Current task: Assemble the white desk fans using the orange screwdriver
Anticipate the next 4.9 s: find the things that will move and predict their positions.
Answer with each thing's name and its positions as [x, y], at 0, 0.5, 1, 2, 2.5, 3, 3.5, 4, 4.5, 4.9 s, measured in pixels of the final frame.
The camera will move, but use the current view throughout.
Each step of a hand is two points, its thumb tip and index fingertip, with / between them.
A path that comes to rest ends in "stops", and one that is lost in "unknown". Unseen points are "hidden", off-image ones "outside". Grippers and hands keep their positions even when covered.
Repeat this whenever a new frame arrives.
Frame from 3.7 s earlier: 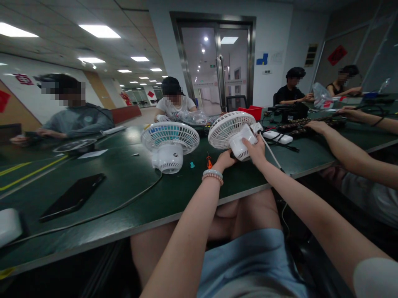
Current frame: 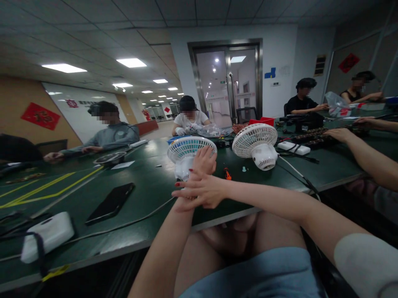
white desk fan with teal blades: [190, 154] [190, 154] [190, 154] [194, 157] [204, 156] stops
small teal knob: hidden hidden hidden hidden hidden hidden [216, 168] [213, 166] [210, 166] [209, 165]
left hand: [214, 160]/[218, 153] [214, 164]/[217, 157] [201, 164]/[204, 158] [198, 163]/[173, 159] [205, 163]/[185, 157] [208, 162]/[183, 160] [207, 163]/[184, 152] stops
right hand: [200, 201]/[181, 207] [189, 194]/[180, 196] [200, 187]/[189, 178] [219, 176]/[215, 176] [220, 177]/[216, 176] [220, 176]/[217, 176] [216, 172]/[215, 170] [213, 169]/[216, 169] [210, 171]/[216, 172] [209, 167]/[215, 172]

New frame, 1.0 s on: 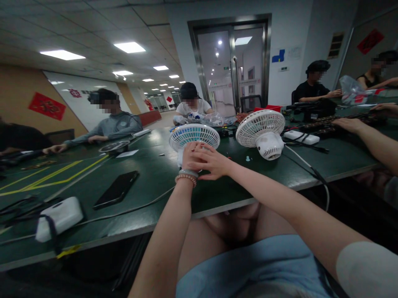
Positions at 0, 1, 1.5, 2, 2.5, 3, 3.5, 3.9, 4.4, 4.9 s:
white desk fan with teal blades: [194, 142] [195, 146] [205, 145] stops
small teal knob: hidden hidden hidden hidden [218, 157] [215, 155] [212, 155] stops
left hand: [202, 153]/[205, 147] [199, 152]/[174, 147] [206, 151]/[185, 146] [209, 151]/[184, 148] [209, 152]/[184, 140] [209, 152]/[184, 139] [208, 152]/[186, 140] [209, 153]/[187, 141] [204, 153]/[200, 144] [213, 159]/[212, 152]
right hand: [201, 176]/[189, 166] [220, 165]/[217, 165] [221, 166]/[218, 165] [222, 165]/[219, 165] [218, 160]/[217, 159] [215, 158]/[218, 158] [211, 159]/[218, 161] [211, 156]/[217, 161] [213, 150]/[215, 158] [212, 149]/[213, 156]

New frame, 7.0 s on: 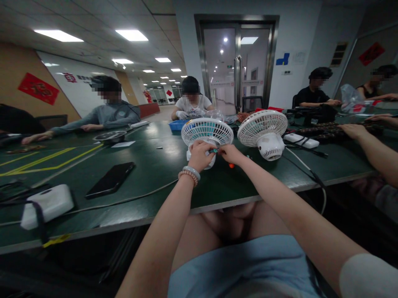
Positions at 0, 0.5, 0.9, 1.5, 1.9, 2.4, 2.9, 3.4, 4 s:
right hand: [222, 153]/[218, 155] [230, 151]/[224, 149] [228, 155]/[226, 153] [228, 155]/[226, 156] [227, 159]/[223, 161] [228, 154]/[224, 155] [231, 156]/[226, 154] [231, 156]/[227, 158] [229, 158]/[225, 160]

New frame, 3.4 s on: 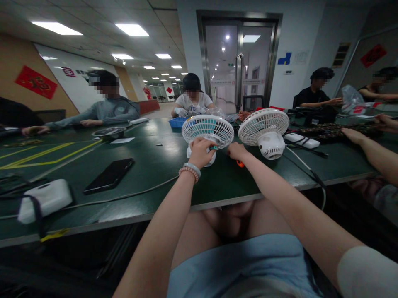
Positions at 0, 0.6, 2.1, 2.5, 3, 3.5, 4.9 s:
right hand: [231, 154]/[228, 156] [229, 156]/[225, 158] [218, 145]/[215, 145] [217, 145]/[216, 143] [215, 145]/[216, 143] [216, 146]/[216, 143] [232, 150]/[234, 148]

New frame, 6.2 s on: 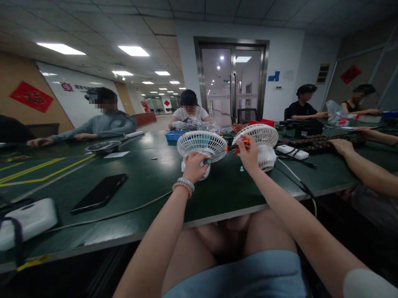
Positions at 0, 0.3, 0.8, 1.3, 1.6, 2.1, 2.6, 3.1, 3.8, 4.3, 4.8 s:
right hand: [238, 140]/[239, 135] [243, 142]/[243, 137] [240, 145]/[240, 140] [240, 145]/[241, 142] [240, 146]/[241, 144] [240, 147]/[241, 146] [239, 150]/[241, 145] [239, 150]/[241, 145] [239, 149]/[242, 144] [238, 147]/[242, 146] [244, 144]/[241, 147]

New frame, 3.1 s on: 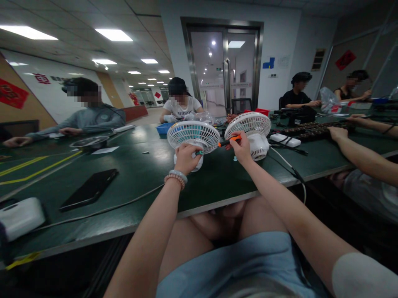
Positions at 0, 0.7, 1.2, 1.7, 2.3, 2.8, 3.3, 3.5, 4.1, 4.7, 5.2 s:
right hand: [231, 140]/[233, 135] [230, 140]/[233, 135] [229, 138]/[233, 137] [235, 135]/[232, 138] [236, 134]/[231, 133] [236, 135]/[232, 131] [238, 135]/[232, 129] [237, 133]/[233, 132] stops

